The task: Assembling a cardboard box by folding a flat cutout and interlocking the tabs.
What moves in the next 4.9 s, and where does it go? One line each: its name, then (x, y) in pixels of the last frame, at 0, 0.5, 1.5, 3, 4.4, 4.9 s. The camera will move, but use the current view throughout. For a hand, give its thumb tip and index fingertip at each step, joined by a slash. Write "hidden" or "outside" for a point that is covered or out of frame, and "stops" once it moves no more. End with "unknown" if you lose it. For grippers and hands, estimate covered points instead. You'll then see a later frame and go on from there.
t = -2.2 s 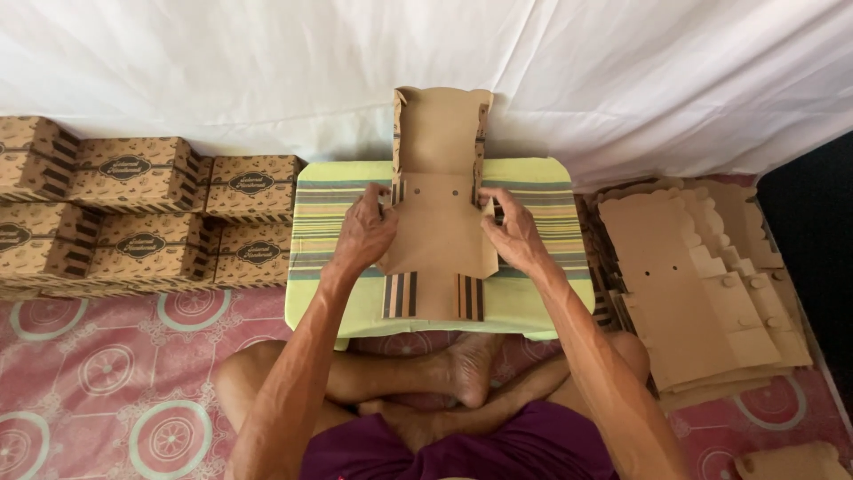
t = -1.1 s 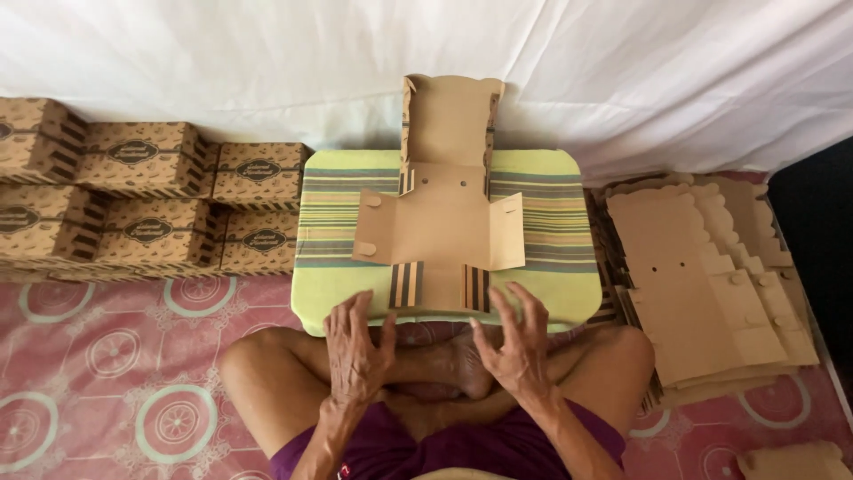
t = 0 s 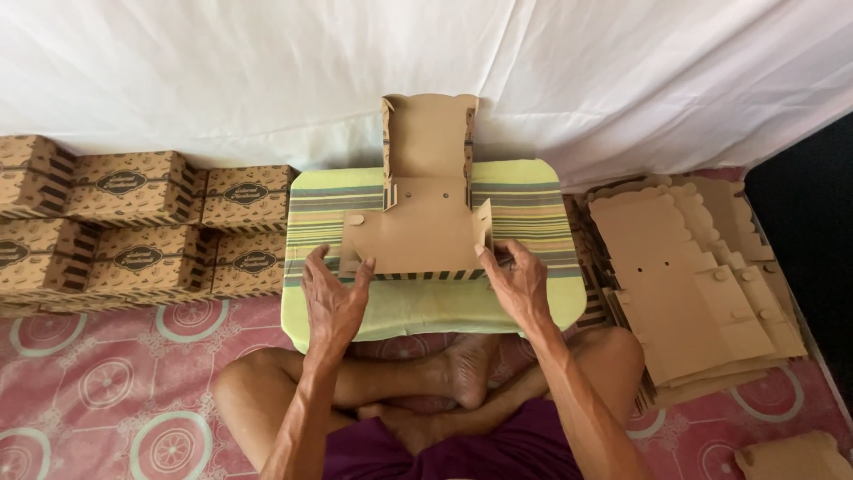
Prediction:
left hand: (373, 258)/(330, 245) (377, 253)/(368, 260) (408, 287)/(400, 295) (395, 291)/(385, 281) (403, 293)/(393, 283) (402, 291)/(392, 282)
right hand: (478, 252)/(488, 254) (481, 248)/(484, 259) (421, 319)/(417, 300) (407, 281)/(421, 290) (411, 288)/(413, 274) (413, 288)/(414, 275)

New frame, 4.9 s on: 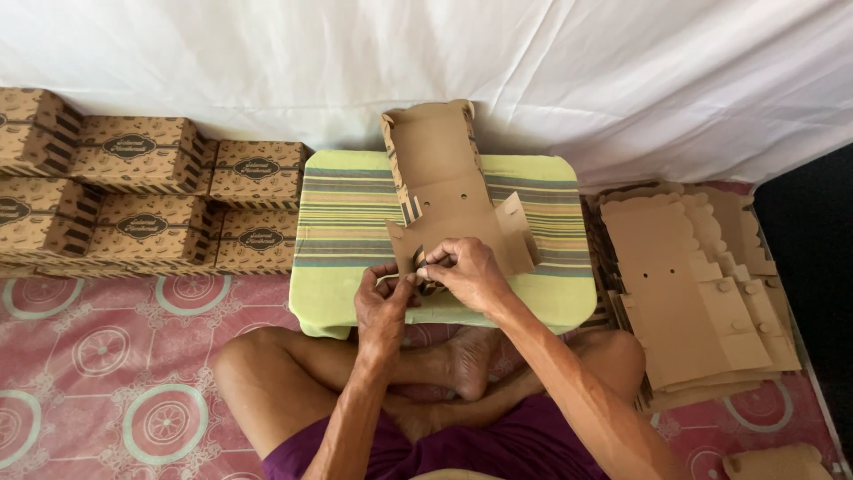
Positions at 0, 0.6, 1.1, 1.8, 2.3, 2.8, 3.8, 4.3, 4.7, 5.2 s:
left hand: (413, 278)/(402, 268) (415, 275)/(405, 272) (413, 280)/(411, 287) (416, 275)/(417, 289) (415, 277)/(416, 290) (403, 272)/(410, 290) (421, 272)/(412, 291) (389, 221)/(379, 241) (401, 164)/(376, 169) (404, 179)/(396, 194)
right hand: (424, 275)/(425, 262) (423, 277)/(423, 265) (424, 275)/(422, 266) (429, 268)/(425, 270) (426, 278)/(424, 271) (429, 278)/(425, 268) (522, 224)/(517, 211) (472, 270)/(479, 258) (425, 287)/(430, 278) (441, 299)/(441, 293)

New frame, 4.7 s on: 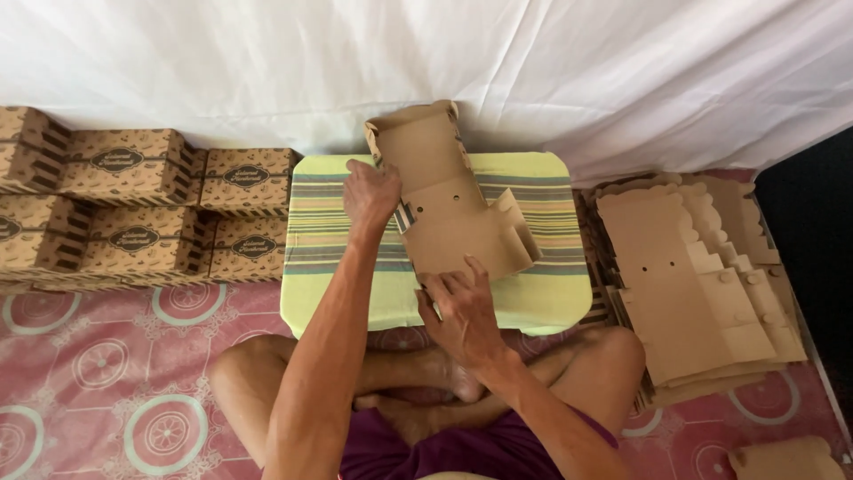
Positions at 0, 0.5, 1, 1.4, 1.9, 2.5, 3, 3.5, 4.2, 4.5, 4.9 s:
left hand: (391, 168)/(367, 174) (393, 183)/(386, 198) (398, 230)/(395, 252) (403, 233)/(394, 242) (414, 259)/(404, 273) (405, 268)/(387, 266) (406, 268)/(388, 266) (407, 263)/(392, 262) (392, 263)/(388, 258) (397, 267)/(398, 249) (398, 264)/(399, 252)
right hand: (417, 292)/(421, 283) (433, 303)/(433, 297) (440, 276)/(437, 265) (417, 265)/(415, 260) (425, 261)/(416, 258) (421, 259)/(418, 254) (422, 258)/(418, 256) (420, 260)/(417, 257) (420, 256)/(419, 257) (422, 255)/(421, 258) (439, 244)/(435, 239)

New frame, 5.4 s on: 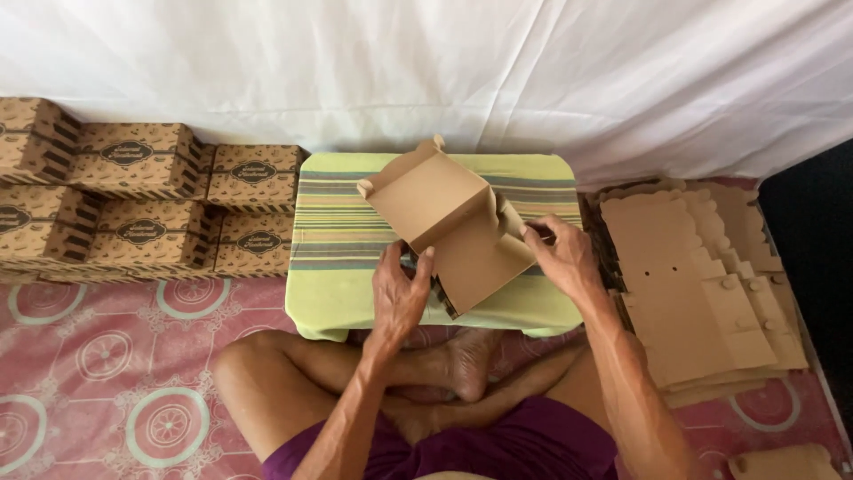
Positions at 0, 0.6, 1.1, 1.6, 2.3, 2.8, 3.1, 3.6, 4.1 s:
brown folding cardboard box: (454, 227) (425, 216) (421, 217) (422, 215) (424, 215) (421, 217) stops
left hand: (430, 248)/(408, 242) (458, 277)/(448, 268) (466, 285)/(457, 283) (466, 283)/(458, 283) (461, 277)/(457, 281) (458, 280)/(452, 285) (470, 287)/(461, 285) (468, 288)/(459, 290) (467, 289)/(452, 293)
right hand: (525, 235)/(529, 228) (479, 275)/(480, 275) (477, 286)/(482, 280) (474, 286)/(481, 282) (469, 284)/(475, 281) (474, 283)/(481, 280) (474, 283)/(481, 279) (474, 286)/(482, 288) (472, 292)/(487, 297)

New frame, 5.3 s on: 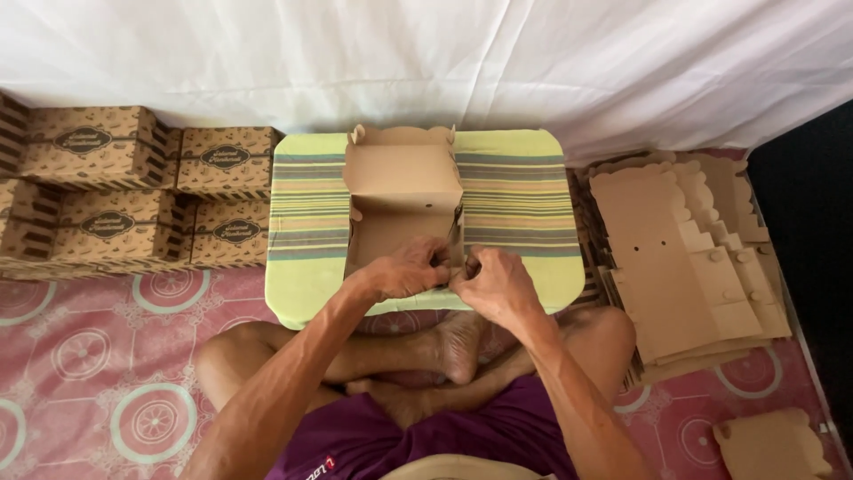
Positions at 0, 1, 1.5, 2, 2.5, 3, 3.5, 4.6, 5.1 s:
left hand: (458, 272)/(441, 275) (451, 213)/(434, 222) (450, 224)/(442, 228) (442, 227)/(437, 230) (443, 228)/(440, 230) (445, 230)/(442, 233) (439, 224)/(440, 227) (443, 225)/(446, 226) (450, 220)/(441, 228)
right hand: (460, 278)/(469, 286) (464, 273)/(474, 286) (457, 242)/(467, 245) (459, 219)/(464, 224) (457, 220)/(464, 227) (454, 222)/(460, 228) (454, 224)/(459, 231) (450, 224)/(458, 231) (454, 228)/(461, 238)

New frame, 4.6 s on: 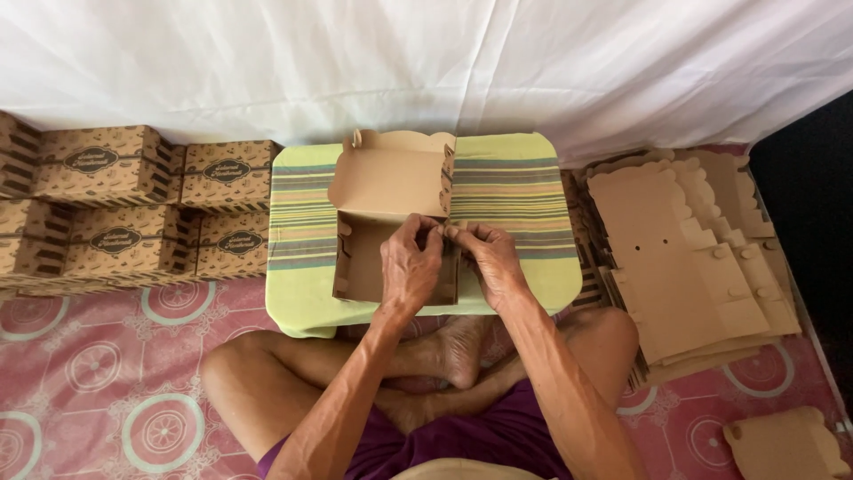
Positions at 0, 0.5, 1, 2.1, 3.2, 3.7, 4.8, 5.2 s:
left hand: (437, 232)/(440, 233) (444, 227)/(435, 235) (441, 233)/(436, 239) (437, 234)/(436, 240) (432, 230)/(431, 240) (346, 217)/(337, 229) (349, 280)/(333, 291) (341, 276)/(331, 294)
right hand: (444, 230)/(452, 237) (448, 234)/(457, 243) (449, 233)/(455, 242) (445, 238)/(452, 242) (445, 224)/(453, 245) (442, 240)/(454, 256) (446, 274)/(474, 287) (442, 271)/(466, 285)

